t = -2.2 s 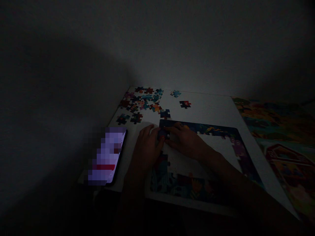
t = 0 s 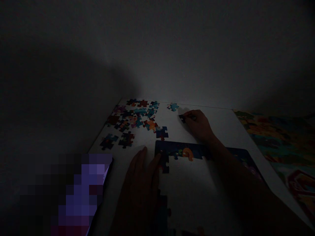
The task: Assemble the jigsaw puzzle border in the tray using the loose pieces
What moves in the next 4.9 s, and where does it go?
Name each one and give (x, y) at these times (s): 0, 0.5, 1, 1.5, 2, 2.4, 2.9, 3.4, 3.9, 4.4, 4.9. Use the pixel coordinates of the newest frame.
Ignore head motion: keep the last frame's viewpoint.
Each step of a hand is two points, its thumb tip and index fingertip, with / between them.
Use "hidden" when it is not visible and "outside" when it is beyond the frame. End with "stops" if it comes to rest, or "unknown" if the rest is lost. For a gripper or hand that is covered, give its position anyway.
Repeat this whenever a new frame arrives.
dark puzzle piece with red spot: (186, 118) (186, 116) (186, 117) (185, 116) (187, 118) (187, 118) (153, 169) (159, 176) (157, 181) (159, 176) (158, 179)
left hand: (154, 169)/(159, 154) (153, 169)/(160, 155) (159, 173)/(159, 153) (159, 171)/(157, 153) (158, 168)/(156, 152) (149, 174)/(152, 162) (162, 200)/(156, 163) (163, 200)/(156, 163) (162, 200)/(156, 164) (160, 195)/(156, 165) (157, 185)/(156, 168)
right hand: (187, 119)/(183, 117) (185, 121)/(181, 116) (183, 119)/(181, 115) (183, 119)/(183, 110) (194, 116)/(191, 112) (187, 123)/(190, 118) (154, 184)/(151, 173) (161, 185)/(155, 181) (160, 184)/(154, 183) (165, 187)/(159, 179) (163, 187)/(157, 177)

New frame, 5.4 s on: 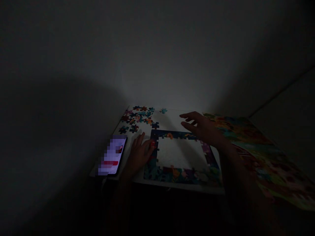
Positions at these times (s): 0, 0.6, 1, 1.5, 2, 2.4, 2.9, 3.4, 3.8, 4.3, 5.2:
dark blue puzzle piece: (155, 125) (155, 125) (155, 125) (155, 125) (155, 125) (155, 125) (155, 125) (155, 125) (156, 126) (163, 131) (165, 139)
right hand: (182, 125)/(179, 120) (207, 165)/(203, 156) (201, 168)/(206, 154) (207, 165)/(204, 159) (204, 162)/(204, 154) (203, 162)/(202, 155) (203, 162)/(203, 155) (164, 128)/(163, 124) (155, 128)/(156, 122) (166, 131)/(163, 122) (169, 139)/(167, 135)

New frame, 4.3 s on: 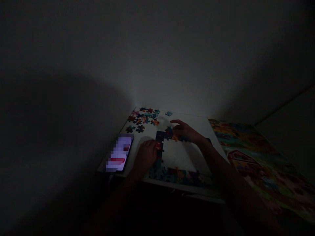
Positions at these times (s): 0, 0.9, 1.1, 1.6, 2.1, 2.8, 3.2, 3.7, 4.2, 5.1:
dark blue puzzle piece: (169, 132) (171, 140) (170, 140) (171, 140) (171, 155) (168, 160) (168, 161) (168, 162) (167, 156) (173, 138)
right hand: (172, 132)/(170, 123) (174, 140)/(172, 136) (178, 140)/(171, 136) (174, 140)/(172, 137) (173, 153)/(168, 148) (164, 156)/(162, 156) (165, 160)/(161, 157) (166, 159)/(160, 157) (168, 153)/(163, 149) (176, 138)/(176, 135)

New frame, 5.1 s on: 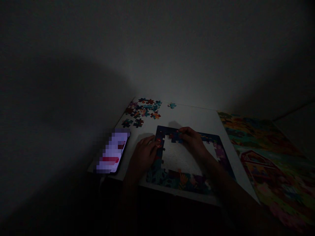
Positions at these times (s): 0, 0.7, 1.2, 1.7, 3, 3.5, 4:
dark blue puzzle piece: (176, 136) (167, 140) (167, 139) (170, 138) (169, 138) (183, 124) (179, 118)
right hand: (179, 136)/(180, 132) (171, 137)/(171, 136) (172, 137)/(170, 135) (173, 135)/(173, 133) (170, 138)/(170, 133) (185, 122)/(185, 121) (151, 115)/(152, 113)

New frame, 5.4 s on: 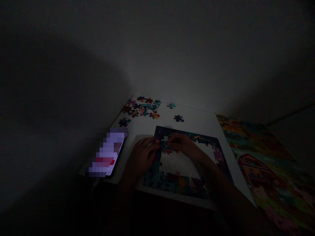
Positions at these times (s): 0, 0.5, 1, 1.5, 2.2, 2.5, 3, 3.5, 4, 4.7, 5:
dark teal and red puzzle piece: (167, 147) (167, 146) (172, 138) (169, 139) (169, 141) (169, 147) (193, 139) (186, 135) (200, 126) (192, 134) (188, 141)
right hand: (167, 145)/(169, 144) (167, 144)/(170, 144) (172, 140)/(173, 135) (169, 139)/(167, 135) (166, 148)/(165, 139) (168, 154)/(168, 146) (196, 136)/(194, 137) (188, 133)/(185, 132) (204, 123)/(201, 121) (196, 132)/(193, 130) (192, 138)/(188, 135)

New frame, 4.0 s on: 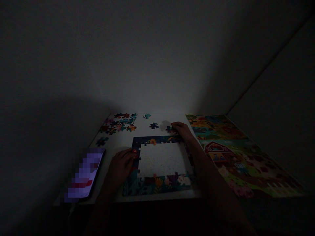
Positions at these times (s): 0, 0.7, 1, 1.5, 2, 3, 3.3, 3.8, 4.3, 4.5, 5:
dark teal and red puzzle piece: (171, 129) (164, 138) (161, 145) (159, 145) (166, 141) (173, 128) stops
dark blue-green puzzle piece: (102, 141) (102, 141) (102, 141) (102, 141) (102, 141) (102, 141) (104, 142) (112, 141) (126, 140) (170, 165) (181, 146)
right hand: (172, 126)/(171, 125) (166, 135)/(164, 134) (163, 141)/(160, 139) (162, 144)/(160, 140) (167, 139)/(166, 136) (113, 138)/(109, 136) (104, 145)/(105, 138) (110, 147)/(115, 135) (124, 142)/(127, 136) (171, 164)/(171, 153) (183, 146)/(184, 141)

